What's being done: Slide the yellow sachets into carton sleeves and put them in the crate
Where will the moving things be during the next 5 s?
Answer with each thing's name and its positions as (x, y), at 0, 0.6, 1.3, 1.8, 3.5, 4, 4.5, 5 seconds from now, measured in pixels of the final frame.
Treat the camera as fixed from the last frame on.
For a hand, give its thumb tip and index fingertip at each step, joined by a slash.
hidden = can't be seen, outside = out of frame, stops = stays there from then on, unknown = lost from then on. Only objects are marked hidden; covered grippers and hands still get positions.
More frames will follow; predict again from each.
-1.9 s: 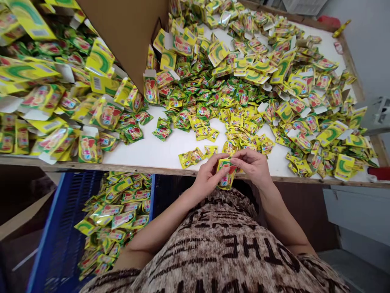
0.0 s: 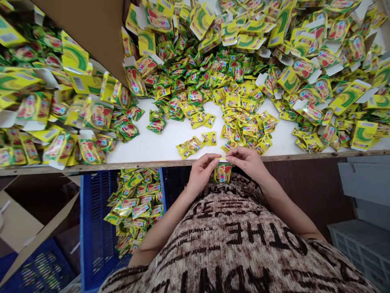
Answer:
yellow-green carton sleeve: (146, 65) (146, 65) (146, 65) (146, 65) (146, 65) (147, 62) (176, 75) (216, 137)
small yellow-green sachets: hidden hidden hidden hidden (207, 103) (199, 99) (224, 102) (224, 127)
left hand: (220, 162)/(221, 157) (224, 171)/(227, 162) (232, 178)/(226, 157) (233, 177)/(231, 157) (137, 150)/(136, 145) (158, 74)/(160, 65) (180, 88)/(175, 73) (219, 139)/(215, 124)
right hand: (226, 159)/(227, 160) (229, 171)/(231, 167) (230, 167)/(229, 164) (235, 168)/(234, 170) (199, 108)/(203, 106) (194, 100)/(198, 95) (222, 95)/(224, 97) (227, 126)/(221, 126)

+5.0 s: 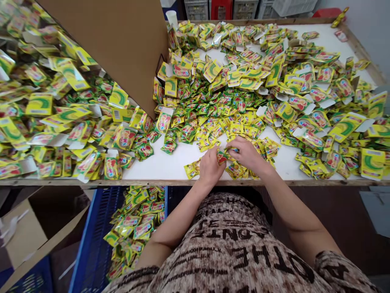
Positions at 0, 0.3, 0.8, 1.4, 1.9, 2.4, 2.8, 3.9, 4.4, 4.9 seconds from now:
yellow-green carton sleeve: (221, 159) (226, 164) (222, 170) (224, 181) (224, 198) (224, 194) (225, 197) (220, 197) (104, 232) hidden
small yellow-green sachets: (228, 151) (229, 156) (223, 161) hidden hidden hidden hidden hidden hidden hidden
left hand: (223, 161)/(220, 148) (231, 166)/(225, 154) (228, 171)/(226, 164) (224, 176)/(226, 167) (219, 188)/(220, 188) (221, 181)/(223, 179) (225, 182)/(226, 182) (222, 192)/(226, 183) (116, 222)/(113, 224) (104, 213)/(90, 214)
right hand: (230, 150)/(225, 150) (231, 154)/(228, 155) (226, 158)/(223, 160) (232, 174)/(232, 164) (230, 189)/(226, 187) (228, 183)/(229, 181) (229, 183)/(229, 184) (226, 179)/(224, 181) (204, 138)/(199, 138) (184, 133)/(188, 127)

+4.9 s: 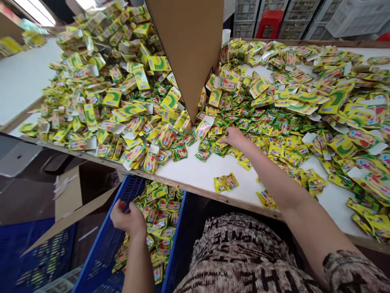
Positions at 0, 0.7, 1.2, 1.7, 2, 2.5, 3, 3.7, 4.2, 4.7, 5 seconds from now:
yellow-green carton sleeve: (204, 128) (204, 128) (205, 145) (206, 164) (212, 170) (252, 188) (264, 200) (263, 230) (263, 235) (264, 236) (262, 232)
small yellow-green sachets: (223, 142) (250, 162) (217, 153) (215, 151) (231, 156) (264, 179) (270, 194) (265, 210) hidden hidden hidden
left hand: (136, 202)/(125, 199) (206, 134)/(197, 120) unknown
right hand: (219, 143)/(224, 138) (247, 163)/(247, 159) (215, 156)/(223, 155) (212, 158)/(216, 155) (227, 154)/(235, 154) (264, 181)/(258, 177) (273, 196)/(267, 189) (267, 207)/(266, 204) (264, 222)/(259, 223) (270, 223)/(264, 215) (270, 219)/(264, 212)

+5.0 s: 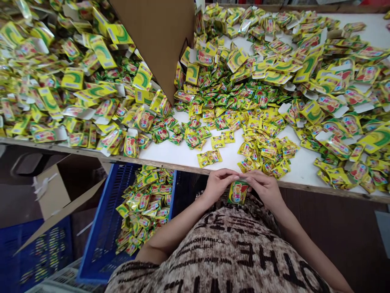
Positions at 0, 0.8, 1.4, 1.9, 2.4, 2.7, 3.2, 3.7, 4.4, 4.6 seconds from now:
yellow-green carton sleeve: (238, 191) (235, 194) (231, 194) (219, 188) hidden hidden hidden hidden hidden hidden
yellow-green carton sleeve: hidden hidden hidden hidden hidden hidden (251, 65) (247, 139) (239, 190) (240, 186)
small green-yellow sachets: hidden hidden hidden (191, 140) (217, 139) (218, 144) (235, 155) (280, 126) (260, 165) (262, 168)
left hand: (240, 177)/(239, 175) (239, 182)/(243, 179) (237, 191)/(240, 184) (217, 187)/(220, 181) unknown
right hand: (244, 180)/(240, 175) (243, 183)/(243, 182) (241, 190)/(240, 190) (190, 144)/(188, 138) (218, 144)/(216, 135) (220, 147)/(217, 142) (235, 159)/(233, 155) (269, 134)/(273, 129) (254, 164)/(256, 160) (258, 169)/(260, 165)

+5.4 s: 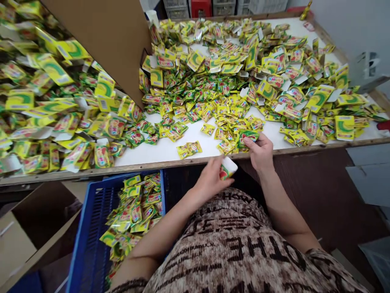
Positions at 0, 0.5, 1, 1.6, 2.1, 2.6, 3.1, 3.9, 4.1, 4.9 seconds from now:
yellow-green carton sleeve: (225, 170) (222, 144) (207, 145) (210, 147) (208, 146) (207, 147) (209, 147) (121, 213) (99, 229) hidden
small green-yellow sachets: (249, 137) (226, 138) hidden hidden hidden hidden hidden hidden hidden hidden
small green-yellow sachets: hidden hidden hidden hidden hidden hidden hidden (196, 116) (190, 114) (207, 133)
left hand: (232, 180)/(227, 156) (225, 145)/(219, 129) (216, 144)/(211, 140) (205, 142)/(210, 136) (205, 139)/(205, 136) (207, 142)/(207, 139) (210, 148)/(210, 144) unknown
right hand: (242, 140)/(243, 137) (225, 140)/(224, 144) (209, 142)/(209, 144) (213, 145)/(210, 142) (211, 138)/(208, 137) (211, 141)/(210, 140) (215, 147)/(209, 144) (201, 120)/(195, 118) (196, 118)/(191, 116) (206, 135)/(205, 133)

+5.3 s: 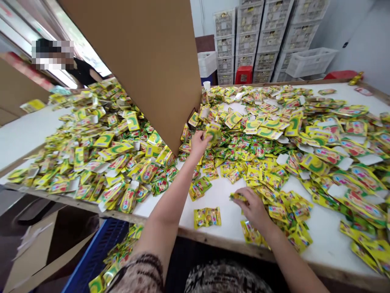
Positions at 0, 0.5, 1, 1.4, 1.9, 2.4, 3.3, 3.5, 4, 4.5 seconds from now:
yellow-green carton sleeve: (211, 134) (227, 207) (218, 205) (202, 210) (230, 218) (239, 223) (235, 239) (234, 236) (232, 241) (235, 241)
small green-yellow sachets: (238, 198) (246, 203) (244, 213) (232, 219) (234, 211) (240, 214) hidden hidden hidden hidden
left hand: (211, 139)/(207, 140) (238, 215)/(233, 201) (230, 211)/(224, 200) (206, 202)/(208, 197) (238, 218)/(227, 205) (248, 225)/(238, 214) (236, 220)/(236, 212) (236, 217)/(238, 210) (238, 230)/(240, 222) (238, 228)/(239, 223)
right hand: (237, 197)/(236, 193) (243, 209)/(248, 198) (241, 217)/(243, 209) (233, 227)/(229, 215) (241, 214)/(244, 208) (242, 218)/(236, 214) (242, 220)/(239, 214) (240, 221)/(240, 214) (243, 228)/(242, 223) (242, 230)/(242, 224)

